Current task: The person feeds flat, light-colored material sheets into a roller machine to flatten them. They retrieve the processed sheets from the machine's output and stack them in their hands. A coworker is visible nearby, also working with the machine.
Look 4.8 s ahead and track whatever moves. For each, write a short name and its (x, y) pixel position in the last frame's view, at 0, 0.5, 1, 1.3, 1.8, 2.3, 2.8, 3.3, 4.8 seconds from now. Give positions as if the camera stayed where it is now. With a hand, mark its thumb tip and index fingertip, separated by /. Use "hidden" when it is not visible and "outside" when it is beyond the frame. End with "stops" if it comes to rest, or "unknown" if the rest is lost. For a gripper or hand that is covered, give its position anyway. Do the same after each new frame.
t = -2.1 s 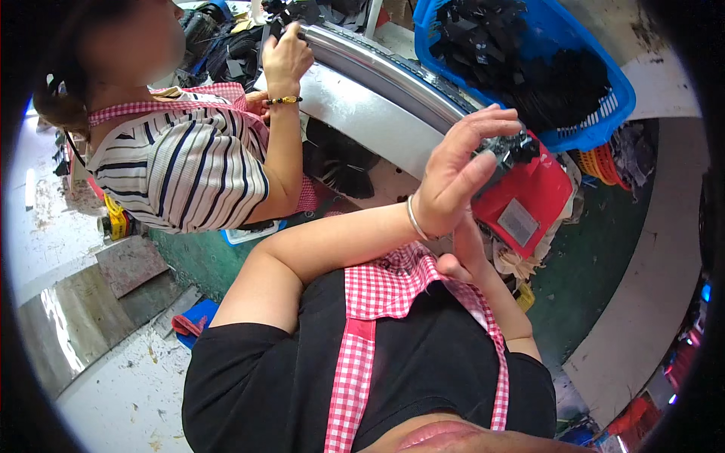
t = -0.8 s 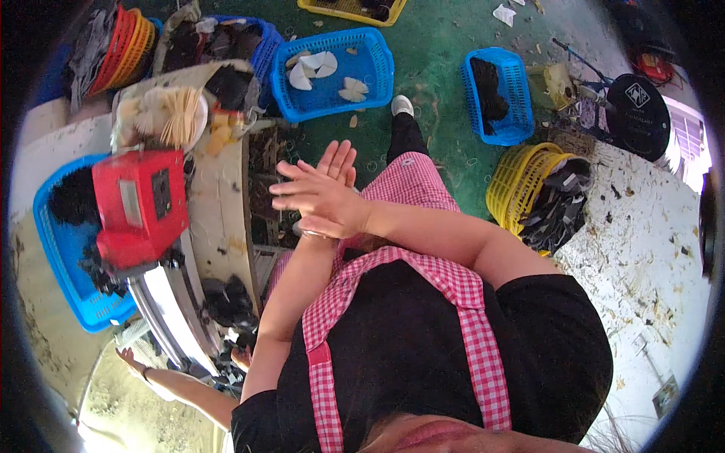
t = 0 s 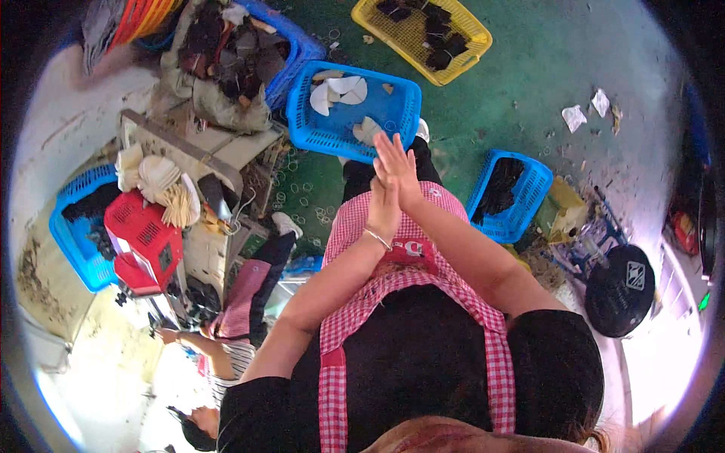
bundle of cream and white sheets: (323, 99) (323, 99) (323, 99) (325, 104) (334, 123) (335, 215) (229, 312) (223, 347) (202, 351)
fanned bundle of off-white sheets: (367, 130) (367, 130) (367, 130) (371, 135) (382, 141) (365, 162) (207, 250) (187, 298) (187, 298)
left hand: (386, 178)/(389, 171) (307, 169)/(332, 163) (353, 135)/(341, 130) (313, 95)/(310, 88) (339, 116)/(316, 117) (314, 220)/(319, 198) (228, 335)/(221, 311) (215, 360)/(203, 335) (208, 364)/(193, 346)
right hand: (370, 167)/(379, 137) (326, 204)/(323, 173) (360, 144)/(362, 127) (379, 144)/(374, 127) (386, 154)/(391, 134) (372, 172)/(378, 145) (208, 248)/(192, 235) (213, 346)/(210, 342) (178, 359)/(189, 354)

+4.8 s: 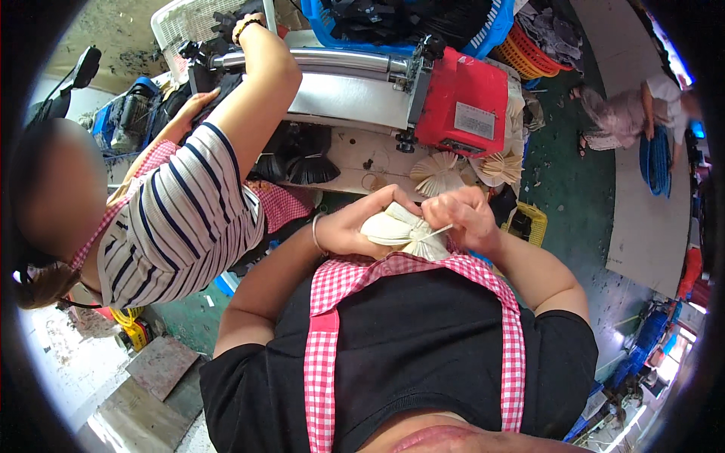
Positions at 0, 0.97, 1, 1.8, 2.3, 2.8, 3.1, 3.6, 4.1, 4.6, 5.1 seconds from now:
bundle of cream and white sheets: (404, 232) (388, 173) (390, 176) (375, 177) (340, 128) (348, 149) (357, 114) (340, 137) (350, 138) (359, 121) (333, 135)
left hand: (389, 254)/(412, 213) (372, 168)/(376, 165) (375, 169)/(377, 166) (373, 194)/(375, 163) (348, 133)/(337, 103) (345, 129)/(350, 136) (356, 97)/(352, 103) (327, 138)/(325, 109) (331, 135)/(342, 131) (349, 110)/(345, 108) (336, 133)/(332, 107)
right hand: (450, 207)/(450, 228) (431, 182)/(451, 187) (433, 184)/(450, 188) (383, 184)/(392, 170) (348, 103)/(350, 90) (347, 74)/(348, 68) (360, 47)/(374, 48) (357, 95)/(358, 88) (349, 91)/(355, 85) (359, 54)/(366, 49) (354, 107)/(353, 91)

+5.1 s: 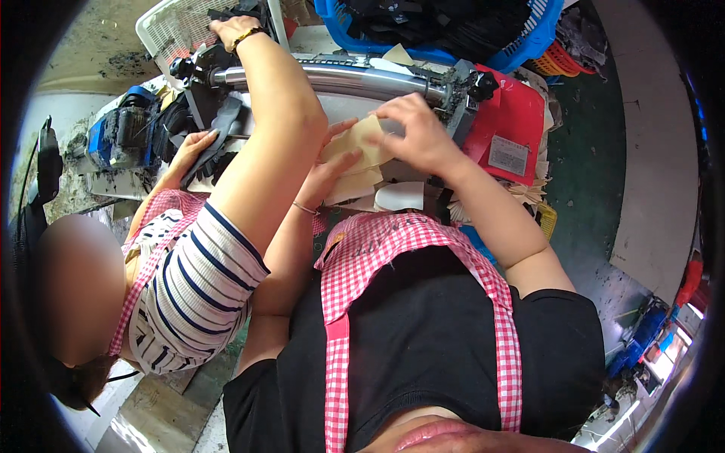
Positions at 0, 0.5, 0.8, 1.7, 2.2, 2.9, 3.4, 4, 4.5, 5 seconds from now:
bundle of cream and white sheets: (356, 159) (369, 144) (362, 118) (360, 160) (353, 179) (370, 115) (343, 162) (370, 129) hidden hidden
left hand: (358, 156)/(352, 125) (359, 133)/(362, 142) (368, 105)/(358, 125) (355, 123)/(358, 132) (346, 180)/(347, 152) (370, 114)/(369, 122) (343, 152)/(350, 154) (358, 150)/(360, 155) (364, 119)/(365, 111) (418, 233)/(437, 228)
right hand: (378, 128)/(377, 109) (373, 80)/(379, 69) (368, 56)/(383, 56) (395, 99)/(382, 76) (378, 103)/(376, 98) (371, 60)/(382, 57) (390, 125)/(384, 119) (357, 58)/(372, 62) (365, 58)/(376, 58) (390, 117)/(382, 110)

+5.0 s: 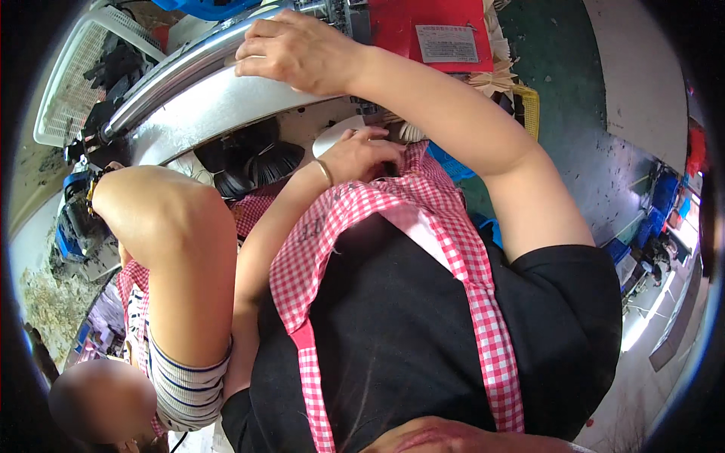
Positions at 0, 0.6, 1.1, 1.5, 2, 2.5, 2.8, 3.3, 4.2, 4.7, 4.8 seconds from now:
stack of white rounded sheets: (336, 136) (336, 136) (336, 136) (336, 136) (336, 136) (336, 136) (337, 143) (359, 142) (274, 121) (263, 105) (256, 129)
left hand: (376, 174)/(396, 159) (325, 208)/(330, 191) (353, 182)/(355, 171) (345, 170)/(343, 160) (350, 166)/(344, 153) (351, 173)/(352, 164) (320, 181)/(323, 160) (350, 153)/(346, 131) (267, 125)/(265, 117) (255, 117)/(242, 91) (253, 137)/(241, 104)
right hand: (270, 67)/(255, 65) (330, 162)/(325, 153) (362, 148)/(359, 147) (355, 148)/(349, 153) (354, 148)/(343, 148) (354, 159)/(346, 148) (375, 140)/(368, 128) (370, 89)/(361, 78) (265, 78)/(256, 73) (244, 25)/(245, 19) (258, 66)/(248, 64)

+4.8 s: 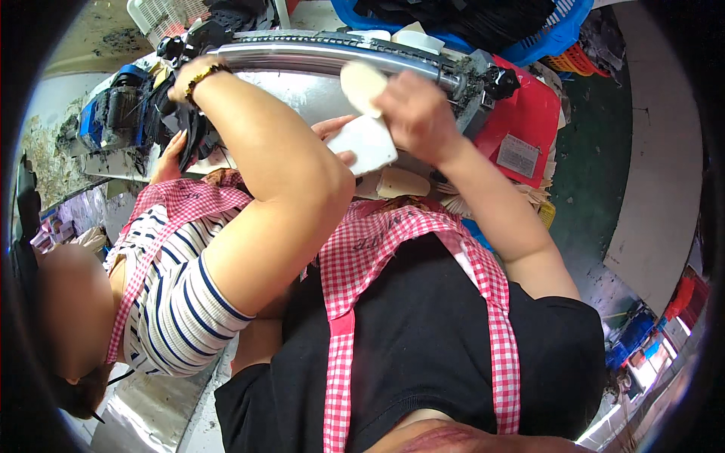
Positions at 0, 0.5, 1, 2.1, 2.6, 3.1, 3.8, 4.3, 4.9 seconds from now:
stack of white rounded sheets: (362, 146) (375, 128) (376, 97) (377, 99) (350, 163) hidden hidden hidden hidden
stack of cream and white oval sheets: (403, 183) (403, 183) (403, 183) (403, 183) (403, 183) (403, 183) (410, 189) (413, 193) (379, 164)
left hand: (367, 154)/(361, 119) (365, 126)/(357, 104) (372, 98)/(362, 96) (369, 95)/(369, 110) (343, 167)/(346, 163) (397, 174)/(393, 160) (409, 186)/(408, 170) (402, 190)/(406, 169) (369, 141)/(358, 104)
right hand: (391, 99)/(386, 92) (376, 120)/(378, 102) (391, 37)/(398, 38) (381, 45)/(394, 44) (396, 120)/(390, 116) (381, 47)/(385, 45) (421, 172)/(417, 157) (414, 195)/(421, 162) (397, 141)/(397, 121)

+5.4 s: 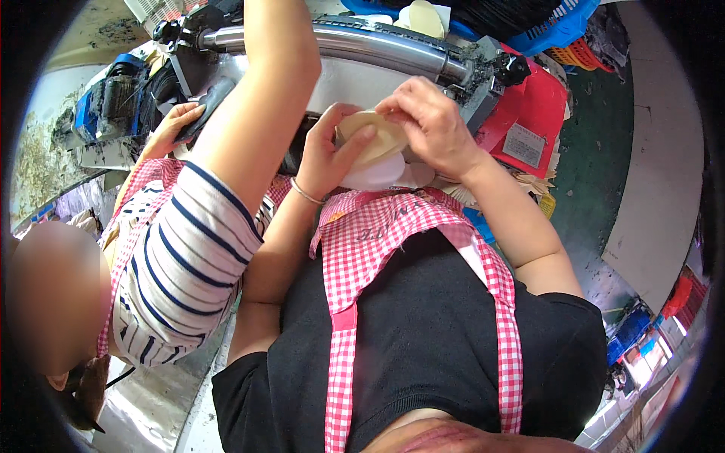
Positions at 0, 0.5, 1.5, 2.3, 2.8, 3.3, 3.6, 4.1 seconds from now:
stack of cream and white oval sheets: (372, 148) (377, 125) (378, 111) (360, 155) (359, 145) (354, 123) (369, 127) (352, 106)
left hand: (370, 132)/(366, 110) (374, 103)/(369, 86) (374, 89)/(360, 87) (351, 129)/(348, 106) (359, 147)/(359, 102) (353, 100)/(355, 108) (368, 101)/(366, 95) (344, 89)/(338, 96)
right hand: (399, 118)/(386, 109) (379, 20)/(390, 22) (386, 34)/(388, 28) (377, 104)/(370, 90) (373, 25)/(378, 18) (378, 44)/(383, 30) (367, 21)/(375, 23) (364, 35)/(368, 29)

